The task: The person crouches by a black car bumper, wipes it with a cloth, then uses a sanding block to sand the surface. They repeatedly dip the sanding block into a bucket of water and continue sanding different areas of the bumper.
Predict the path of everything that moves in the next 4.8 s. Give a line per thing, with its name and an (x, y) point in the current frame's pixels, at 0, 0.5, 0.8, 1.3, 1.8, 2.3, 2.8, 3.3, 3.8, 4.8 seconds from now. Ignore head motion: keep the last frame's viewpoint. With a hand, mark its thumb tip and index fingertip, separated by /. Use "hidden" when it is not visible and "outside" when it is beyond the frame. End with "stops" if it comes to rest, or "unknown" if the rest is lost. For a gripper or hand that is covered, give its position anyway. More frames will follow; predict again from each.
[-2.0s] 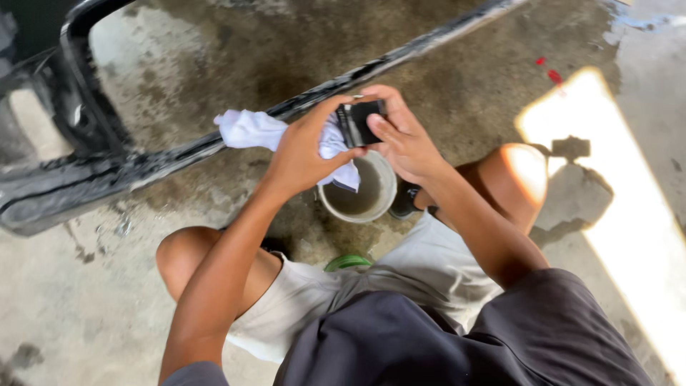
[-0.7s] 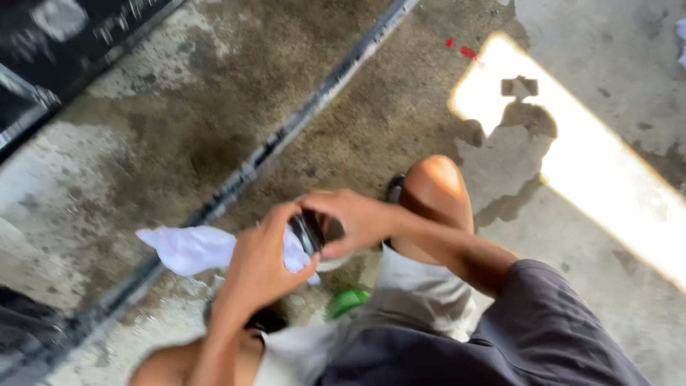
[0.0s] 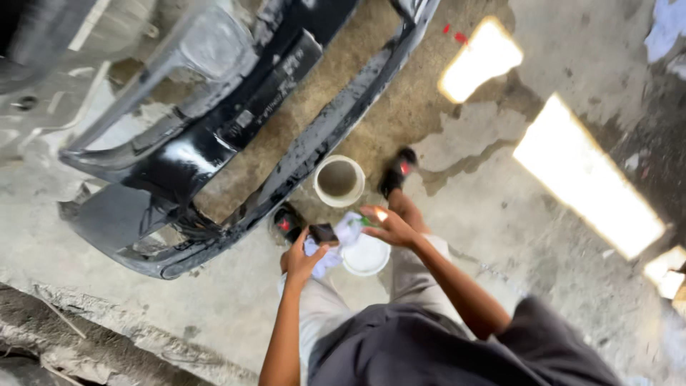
white cloth: (332, 244) (313, 219) (350, 210) (410, 205) (468, 119) (495, 39) (491, 50) (527, 39) (488, 126) (388, 192)
brown sanding block: (323, 233) (302, 196) (329, 189) (398, 196) (446, 118) (503, 50) (505, 54) (505, 41) (469, 117) (407, 133)
small black sandpaper piece: (323, 233) (278, 189) (293, 185) (350, 176) (401, 167) (486, 111) (498, 110) (480, 86) (448, 117) (368, 185)
smaller yellow-backed sandpaper sheet: hidden outside outside outside outside outside outside outside (527, 69) (452, 96)
left hand: (333, 243)/(314, 218) (309, 203)/(291, 182) (338, 190)/(314, 169) (415, 177)/(380, 172) (459, 110)/(431, 107) (516, 47)/(488, 50) (512, 47)/(482, 64) (509, 35)/(477, 45) (487, 109)/(452, 126) (373, 188)/(352, 211)
right hand: (357, 230)/(355, 205) (497, 228)/(486, 219) (580, 184)/(565, 186) (600, 27)/(585, 28) outside outside outside outside (490, 110)/(458, 119) (418, 131)/(400, 134)

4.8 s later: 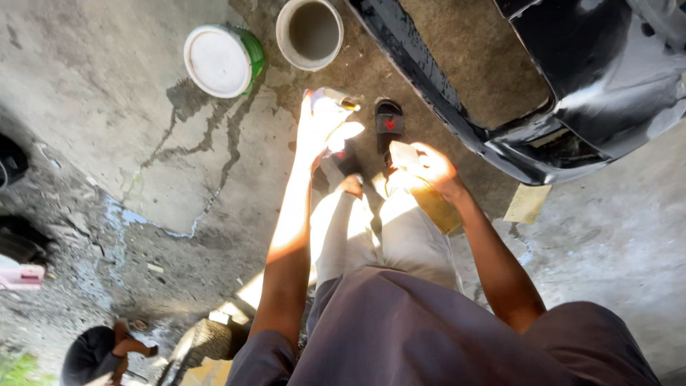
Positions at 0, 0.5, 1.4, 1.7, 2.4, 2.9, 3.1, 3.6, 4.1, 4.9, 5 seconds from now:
white cloth: (339, 131) (364, 185) (402, 225) (388, 215) (395, 241) (235, 210) (151, 190) (54, 128) (33, 69) outside outside
brown sanding block: (404, 154) (393, 176) (398, 208) (381, 212) (384, 226) (200, 194) (105, 177) outside outside outside outside
small black sandpaper piece: (339, 101) (367, 62) (367, 62) (367, 62) (367, 62) (367, 62) (367, 62) (367, 62) (367, 62) hidden hidden
smaller yellow-backed sandpaper sheet: (437, 204) (389, 229) (505, 242) (511, 240) (480, 256) (417, 243) (415, 259) (395, 254) (506, 219) outside outside
larger yellow-backed sandpaper sheet: (527, 202) (527, 202) (527, 202) (529, 211) (527, 217) (427, 184) (424, 199) (407, 240) (641, 226) outside outside
left hand: (345, 112)/(313, 81) (384, 174)/(391, 171) (406, 211)/(401, 213) (392, 213)/(384, 214) (391, 232)/(390, 228) (213, 200)/(220, 199) (120, 183)/(134, 176) outside outside outside outside
right hand: (405, 167)/(403, 147) (387, 182)/(396, 162) (524, 217)/(540, 231) (525, 223)/(539, 222) (495, 220)/(512, 212) (416, 199)/(442, 193) (413, 216)/(439, 209) (418, 231)/(430, 253) (603, 202)/(630, 224) outside outside

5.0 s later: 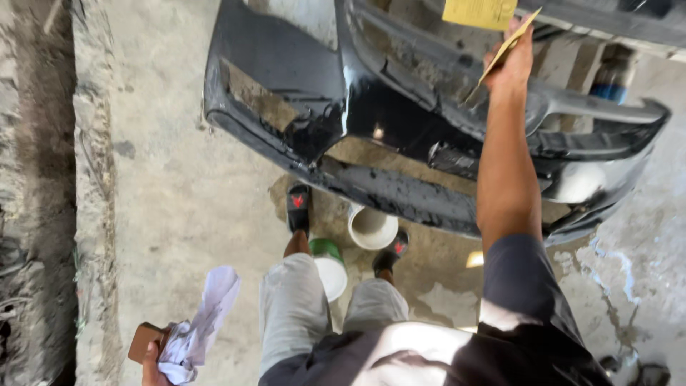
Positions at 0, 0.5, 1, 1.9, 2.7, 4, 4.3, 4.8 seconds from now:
white cloth: (199, 327) (254, 302) (323, 253) (338, 234) (356, 237) stops
brown sanding block: (148, 342) (256, 307) (346, 253) (368, 229) (382, 243) (393, 240) (390, 237) (389, 236)
smaller yellow-backed sandpaper sheet: (502, 56) (518, 197) (388, 287) (381, 248) (388, 259) (382, 252) (381, 253) (378, 248)
left hand: (146, 329)/(170, 310) (265, 321)/(267, 313) (339, 264)/(330, 258) (361, 244)/(348, 229) (374, 248)/(373, 237) (376, 244)/(380, 236) stops
right hand: outside (541, 145)/(519, 140) (361, 262)/(366, 258) (391, 229)/(390, 230) (409, 230)/(404, 231) (400, 238)/(401, 231) (396, 234)/(399, 228) (391, 238)/(397, 229)

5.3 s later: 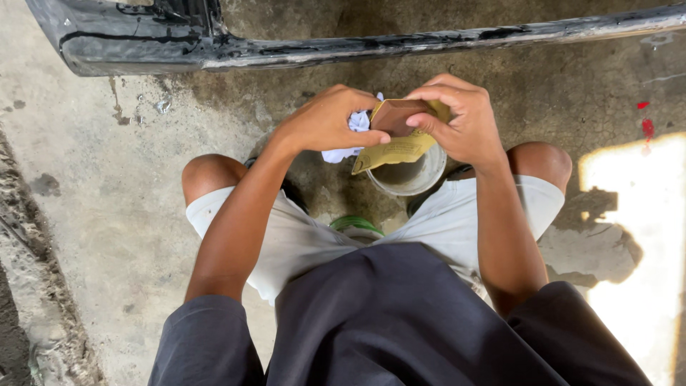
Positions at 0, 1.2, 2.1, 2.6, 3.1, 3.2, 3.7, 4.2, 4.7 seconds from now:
white cloth: (347, 142) (348, 143) (351, 128) (337, 136) (338, 145) (333, 153) (348, 147) (350, 129) (336, 148)
brown sanding block: (399, 117) (394, 116) (392, 111) (407, 114) (419, 100) (414, 100) (418, 92) (394, 94) (393, 94)
smaller yellow-backed sandpaper sheet: (392, 146) (387, 154) (377, 146) (377, 130) (381, 123) (375, 119) (394, 111) (382, 110) (369, 112)
left hand: (385, 145)/(383, 124) (387, 110)/(369, 121) (385, 129)/(375, 118) (371, 113)/(358, 116) (366, 140)/(390, 100) (365, 137)/(383, 111) (370, 126)/(382, 106) (380, 137)/(375, 85) (359, 154)/(375, 93)
right hand: (407, 121)/(410, 101) (387, 147)/(391, 81) (386, 136)/(388, 83) (406, 131)/(415, 100) (417, 113)/(425, 81) (413, 110)/(419, 82) (406, 102)/(422, 72) (399, 111)/(412, 71) (400, 103)/(410, 64)

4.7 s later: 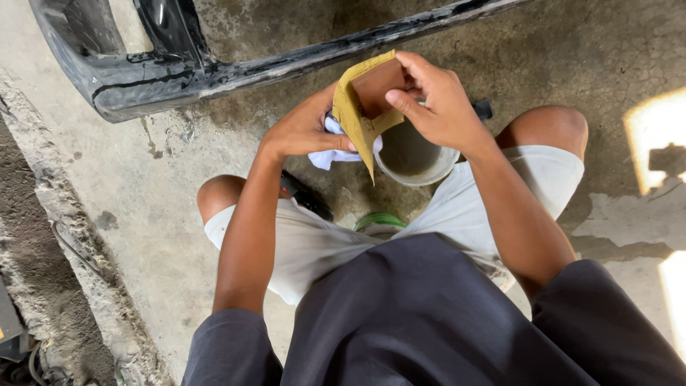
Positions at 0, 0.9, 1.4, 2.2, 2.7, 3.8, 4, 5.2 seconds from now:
white cloth: (334, 150) (317, 143) (330, 160) (334, 171) (334, 147) (352, 142) (344, 124) (369, 154)
brown sanding block: (379, 87) (395, 76) (411, 73) (408, 77) (388, 98) (352, 94) (352, 94) (357, 98)
smaller yellow-backed sandpaper sheet: (360, 109) (355, 92) (373, 104) (371, 110) (381, 130) (387, 114) (361, 82) (381, 105)
left hand: (357, 152)/(365, 89) (305, 117)/(337, 81) (344, 146)/(352, 109) (347, 159)/(360, 137) (353, 125)/(355, 121) (365, 95)/(361, 110) (333, 73)/(346, 83) (374, 132)/(384, 100)
right hand: (389, 94)/(391, 52) (405, 81)/(418, 58) (425, 58)/(429, 49) (425, 60)/(426, 44) (397, 86)/(410, 78) (385, 100)/(379, 79) (399, 99)/(400, 86) (396, 105)/(398, 97)

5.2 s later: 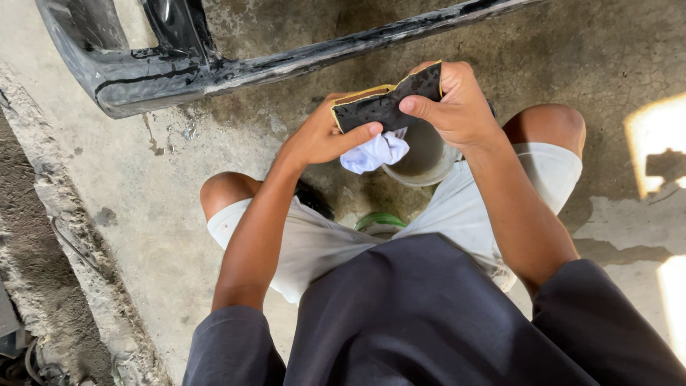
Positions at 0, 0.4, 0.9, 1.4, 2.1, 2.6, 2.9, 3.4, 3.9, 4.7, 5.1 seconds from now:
white cloth: (373, 152) (374, 150) (371, 143) (368, 147) (369, 140) (363, 140) (359, 142) (331, 144) (323, 147) (328, 139) (356, 141)
brown sanding block: (362, 96) (363, 98) (354, 83) (360, 90) (368, 88) (370, 87) (369, 86) (364, 92) (362, 99) (349, 75) (374, 88)
smaller yellow-backed sandpaper sheet: (386, 103) (387, 101) (388, 85) (387, 90) (386, 92) (381, 88) (379, 90) (376, 111) (368, 123) (359, 98) (374, 90)
left hand: (379, 130)/(389, 98) (381, 131)/(390, 95) (366, 130)/(381, 74) (357, 96)/(374, 82) (374, 98)/(372, 84) (356, 86)/(356, 97) (354, 87)/(360, 91) (350, 85)/(354, 90) (342, 79)/(353, 91) (340, 68)/(346, 73) (373, 100)/(373, 71)
right hand: (402, 104)/(403, 95) (401, 112)/(402, 101) (399, 103)/(415, 50) (398, 126)/(406, 110) (392, 125)/(400, 104) (393, 123)/(389, 95) (390, 121)/(386, 95) (401, 156)/(381, 115) (379, 167)/(363, 128) (386, 133)/(368, 121) (390, 116)/(390, 105)

